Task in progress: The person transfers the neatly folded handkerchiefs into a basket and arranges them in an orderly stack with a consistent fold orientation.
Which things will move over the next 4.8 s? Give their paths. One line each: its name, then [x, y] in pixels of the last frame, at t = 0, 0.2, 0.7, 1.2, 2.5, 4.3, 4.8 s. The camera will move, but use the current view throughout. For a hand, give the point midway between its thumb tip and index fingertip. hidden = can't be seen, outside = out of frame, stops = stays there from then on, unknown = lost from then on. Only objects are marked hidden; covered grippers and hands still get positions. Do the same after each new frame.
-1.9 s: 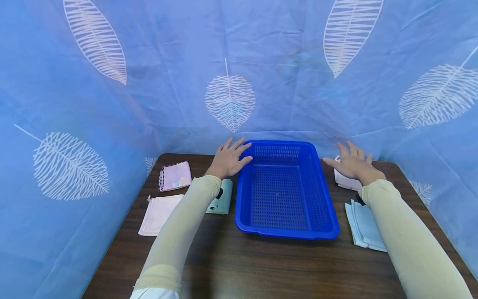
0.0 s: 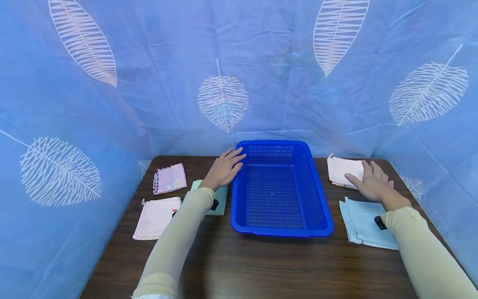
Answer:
right hand: [363, 166] [367, 171] [374, 181] [377, 191] [384, 208] unknown

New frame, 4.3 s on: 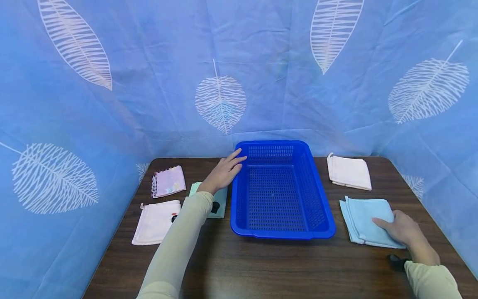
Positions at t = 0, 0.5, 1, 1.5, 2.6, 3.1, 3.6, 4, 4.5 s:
light blue folded handkerchief: hidden [369, 221] [373, 219] [372, 218] [375, 208] [373, 202] [370, 194] [367, 187] [361, 178]

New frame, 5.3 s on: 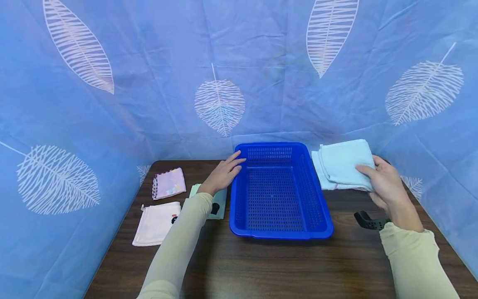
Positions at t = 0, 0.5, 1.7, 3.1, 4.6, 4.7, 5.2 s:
light blue folded handkerchief: [344, 165] [334, 160] [306, 155] [283, 146] [279, 156] [278, 157] [274, 165]
right hand: [365, 157] [355, 151] [325, 148] [301, 142] [297, 151] [297, 153] [288, 160]

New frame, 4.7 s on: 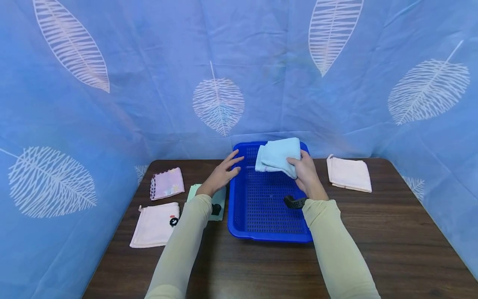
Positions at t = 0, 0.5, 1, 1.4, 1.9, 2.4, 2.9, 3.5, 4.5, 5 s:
light blue folded handkerchief: [279, 157] [274, 166] [270, 170] [271, 174] [271, 176] [271, 178] stops
right hand: [297, 153] [288, 160] [284, 165] [285, 168] [289, 171] [290, 169] [288, 168] [282, 167] [271, 162] [271, 156]

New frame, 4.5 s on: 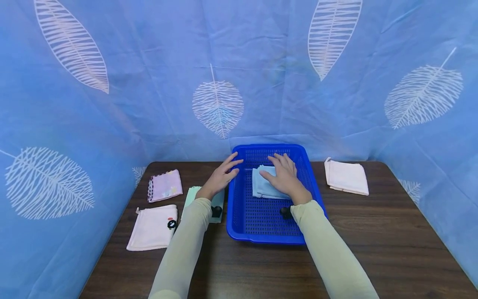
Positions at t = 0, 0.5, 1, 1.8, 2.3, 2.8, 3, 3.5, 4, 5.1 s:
right hand: [270, 164] [270, 158] [275, 155] [290, 147] [298, 148] [310, 149] [316, 149] [328, 154] [340, 161] [355, 176]

